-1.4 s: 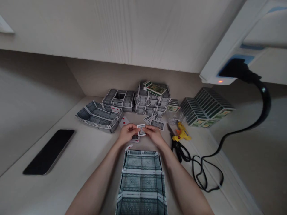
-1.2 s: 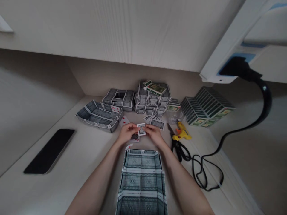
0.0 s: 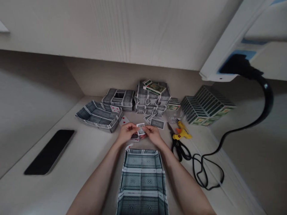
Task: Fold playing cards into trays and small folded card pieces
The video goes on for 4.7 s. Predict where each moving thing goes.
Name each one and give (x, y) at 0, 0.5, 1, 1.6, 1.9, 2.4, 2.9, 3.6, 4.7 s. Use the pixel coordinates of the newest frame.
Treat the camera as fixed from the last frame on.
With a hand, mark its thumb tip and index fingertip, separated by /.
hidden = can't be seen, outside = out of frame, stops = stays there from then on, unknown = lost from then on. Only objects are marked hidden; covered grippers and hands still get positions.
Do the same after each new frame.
left hand: (141, 129)/(137, 130) (141, 129)/(137, 131) (140, 129)/(137, 130) (140, 127)/(139, 127) (141, 128)/(141, 128) (140, 127)/(139, 129) (139, 124)/(140, 128) (141, 126)/(140, 129) (137, 125)/(136, 120)
right hand: (142, 128)/(141, 131) (142, 127)/(144, 132) (142, 126)/(143, 132) (140, 130)/(143, 136) (138, 131)/(140, 137) (138, 132)/(140, 137) (137, 132)/(141, 139) (138, 131)/(141, 138) (154, 125)/(154, 119)

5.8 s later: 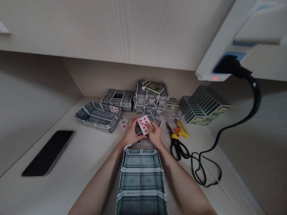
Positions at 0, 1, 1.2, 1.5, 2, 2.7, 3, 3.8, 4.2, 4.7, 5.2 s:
left hand: (147, 138)/(140, 118) (141, 128)/(140, 124) (141, 128)/(140, 126) (139, 126)/(137, 122) (140, 127)/(141, 123) (140, 126)/(141, 122) (139, 125)/(141, 121) (141, 127)/(142, 126) (141, 126)/(142, 126) stops
right hand: (148, 124)/(145, 122) (144, 126)/(147, 125) (143, 126)/(147, 127) (141, 129)/(144, 124) (142, 126)/(145, 125) (143, 127)/(144, 126) (141, 128)/(143, 128) (141, 127)/(142, 131) stops

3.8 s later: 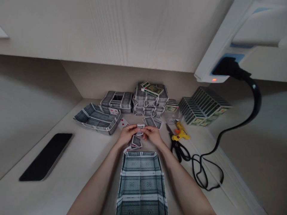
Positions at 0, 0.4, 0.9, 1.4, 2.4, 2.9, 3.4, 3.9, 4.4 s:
left hand: (140, 129)/(142, 128) (141, 128)/(142, 128) (142, 129)/(142, 130) (142, 129)/(141, 130) (141, 129)/(142, 129) (141, 129)/(141, 130) (141, 129)/(140, 131) (139, 126)/(138, 132) (138, 127)/(137, 134)

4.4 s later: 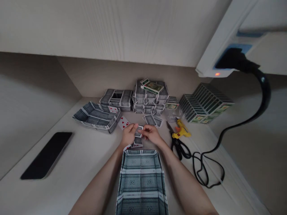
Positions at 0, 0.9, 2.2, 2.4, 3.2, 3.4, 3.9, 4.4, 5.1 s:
right hand: (139, 131)/(143, 134) (139, 131)/(144, 134) (141, 129)/(146, 132) (141, 129)/(146, 132) (144, 126)/(148, 130) (144, 126)/(148, 130) (144, 127)/(147, 130) (144, 127)/(147, 129) (145, 128)/(142, 128)

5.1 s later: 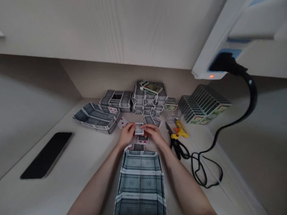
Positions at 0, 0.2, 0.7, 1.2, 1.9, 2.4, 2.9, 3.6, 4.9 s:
left hand: (136, 125)/(137, 128) (136, 125)/(137, 127) (138, 127)/(134, 133) (137, 127)/(138, 130) (139, 128)/(136, 135) (139, 127)/(137, 135) (137, 126)/(135, 133) (136, 125)/(135, 131) (136, 126)/(136, 127)
right hand: (144, 129)/(142, 128) (141, 128)/(144, 126) (137, 134)/(139, 133) (140, 130)/(141, 132) (142, 126)/(143, 132) (143, 124)/(143, 131) (141, 127)/(142, 135) (142, 126)/(142, 133) (155, 121)/(154, 121)

